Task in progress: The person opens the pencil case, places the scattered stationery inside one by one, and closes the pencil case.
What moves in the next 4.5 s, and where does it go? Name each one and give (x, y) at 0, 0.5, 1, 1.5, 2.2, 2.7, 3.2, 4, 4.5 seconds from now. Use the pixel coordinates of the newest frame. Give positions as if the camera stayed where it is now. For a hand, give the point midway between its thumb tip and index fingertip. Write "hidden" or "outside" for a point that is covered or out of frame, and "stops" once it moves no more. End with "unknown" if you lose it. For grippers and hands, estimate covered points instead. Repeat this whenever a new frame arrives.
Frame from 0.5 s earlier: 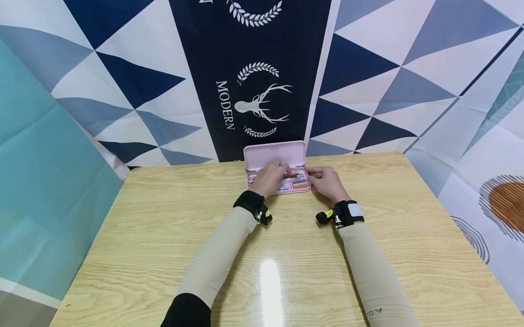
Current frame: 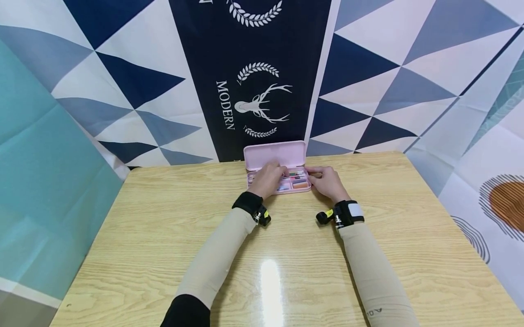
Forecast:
pink pencil case: (277, 168) (277, 168) (277, 168) (277, 168) (277, 168) (277, 168) (278, 169) (277, 179) (276, 180)
left hand: (292, 176) (291, 170) (275, 167) (257, 170) (258, 181) stops
right hand: (315, 172) (315, 172) (315, 172) (315, 172) (315, 172) (317, 163) (313, 144) (300, 169) (291, 185)

